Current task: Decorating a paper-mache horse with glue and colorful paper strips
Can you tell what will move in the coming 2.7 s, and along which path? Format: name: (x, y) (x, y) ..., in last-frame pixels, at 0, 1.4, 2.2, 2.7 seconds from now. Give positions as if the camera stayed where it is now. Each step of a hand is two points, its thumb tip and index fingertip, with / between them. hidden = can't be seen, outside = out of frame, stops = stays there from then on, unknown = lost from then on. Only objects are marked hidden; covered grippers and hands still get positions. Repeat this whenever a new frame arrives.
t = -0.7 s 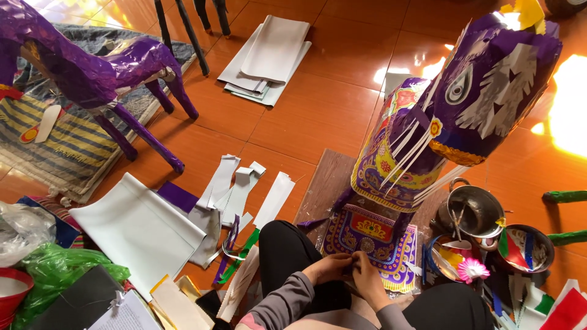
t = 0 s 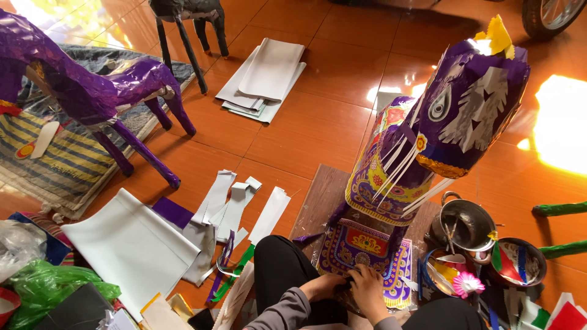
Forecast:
left hand: (344, 296)/(348, 288) (347, 283)/(349, 289) (350, 277)/(352, 279) (335, 277)/(333, 272)
right hand: (352, 281)/(348, 272) (383, 282)/(383, 285) (345, 293)/(343, 287) (357, 303)/(357, 300)

